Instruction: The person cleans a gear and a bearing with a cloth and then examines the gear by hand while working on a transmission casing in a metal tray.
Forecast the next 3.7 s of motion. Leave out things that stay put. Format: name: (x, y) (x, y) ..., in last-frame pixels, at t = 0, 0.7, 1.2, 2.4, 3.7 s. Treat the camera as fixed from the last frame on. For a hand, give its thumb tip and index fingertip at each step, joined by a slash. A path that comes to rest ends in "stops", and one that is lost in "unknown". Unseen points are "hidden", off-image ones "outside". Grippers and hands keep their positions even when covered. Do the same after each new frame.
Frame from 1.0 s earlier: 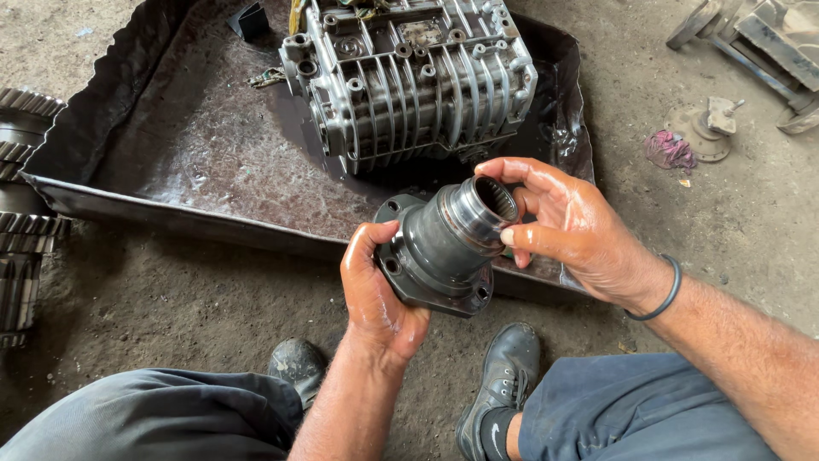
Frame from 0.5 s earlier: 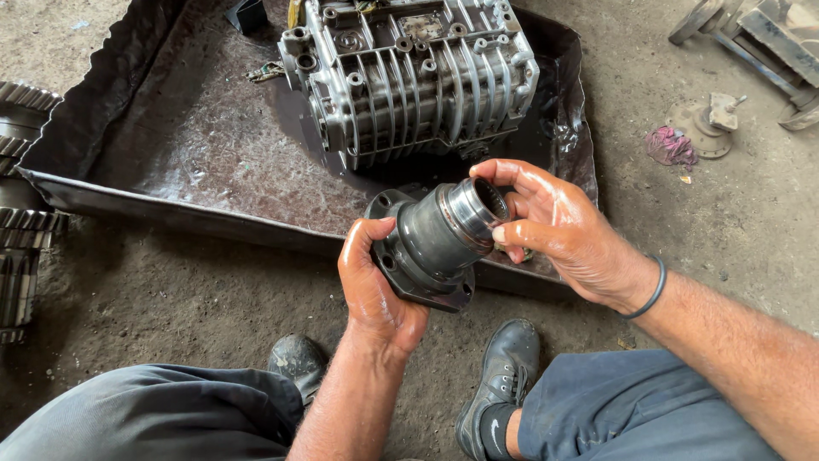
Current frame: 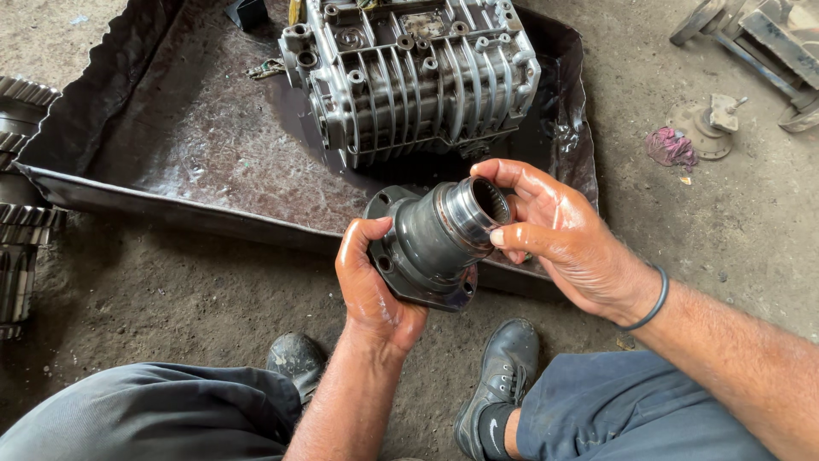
left hand: (380, 219)/(418, 214) (374, 221)/(409, 206) (374, 221)/(407, 207) (396, 223)/(420, 220) (401, 224)/(414, 224)
right hand: (495, 237)/(476, 173) (497, 241)/(478, 168) (497, 239)/(476, 170) (490, 269)/(469, 204) (481, 257)/(476, 192)

